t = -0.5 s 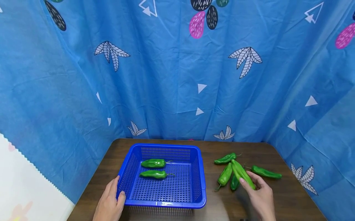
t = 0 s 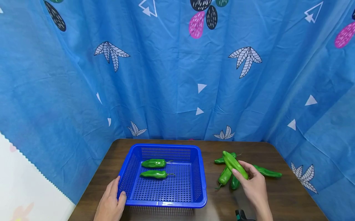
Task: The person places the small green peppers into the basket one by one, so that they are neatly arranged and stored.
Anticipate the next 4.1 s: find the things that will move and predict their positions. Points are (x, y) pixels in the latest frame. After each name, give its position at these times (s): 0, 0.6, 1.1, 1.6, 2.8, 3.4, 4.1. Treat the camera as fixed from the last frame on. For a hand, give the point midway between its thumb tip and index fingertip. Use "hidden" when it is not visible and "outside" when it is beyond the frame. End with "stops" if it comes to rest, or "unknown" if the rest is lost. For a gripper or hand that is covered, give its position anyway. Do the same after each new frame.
light green pepper: (235, 165) (221, 157) (207, 151) (194, 149) (166, 147) (158, 150) (152, 156)
right hand: (237, 165) (223, 157) (209, 151) (195, 150) (166, 149) (159, 151) (152, 157)

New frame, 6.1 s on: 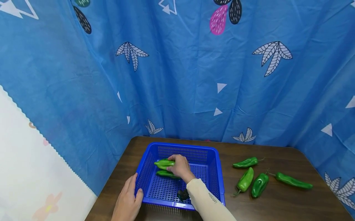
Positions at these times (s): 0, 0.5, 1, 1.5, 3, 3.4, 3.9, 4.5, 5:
right hand: (166, 166) (167, 165) (168, 165) (168, 162) (187, 148) (200, 146) (214, 148) (240, 158) (252, 171)

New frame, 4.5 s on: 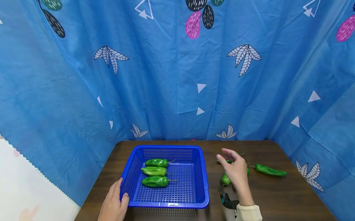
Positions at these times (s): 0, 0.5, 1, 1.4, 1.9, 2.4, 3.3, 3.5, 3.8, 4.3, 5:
dark green pepper: (246, 171) (246, 171) (240, 176) (241, 176) (240, 175) (238, 173) (241, 174) (241, 174) (242, 173) (245, 166) (232, 154)
right hand: (220, 153) (233, 164) (240, 176) (242, 178) (241, 179) (242, 180) (247, 180) (248, 180) (249, 178) (251, 170) (242, 159)

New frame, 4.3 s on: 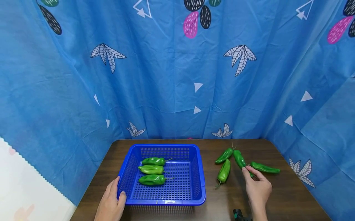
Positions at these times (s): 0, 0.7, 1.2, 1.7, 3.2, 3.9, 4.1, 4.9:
dark green pepper: (241, 161) (232, 148) (216, 137) (196, 135) (156, 148) (152, 155) (152, 159) (153, 160)
right hand: (246, 168) (238, 156) (222, 145) (201, 143) (160, 153) (155, 159) (155, 161) (157, 164)

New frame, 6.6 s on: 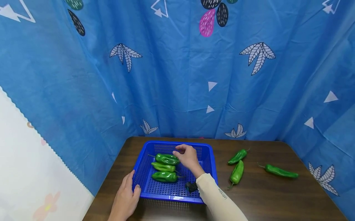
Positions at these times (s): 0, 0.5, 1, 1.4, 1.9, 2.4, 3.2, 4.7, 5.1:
right hand: (174, 151) (179, 145) (192, 136) (208, 133) (225, 138) (239, 144) (240, 164) (238, 174) (238, 174)

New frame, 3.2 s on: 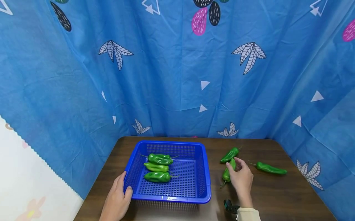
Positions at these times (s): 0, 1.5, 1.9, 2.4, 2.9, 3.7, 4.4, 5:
light green pepper: (229, 171) (229, 170) (229, 170) (230, 170) (230, 168) (229, 163) (221, 153) (210, 145)
right hand: (233, 162) (230, 172) (230, 172) (229, 173) (229, 171) (228, 165) (221, 154) (210, 148)

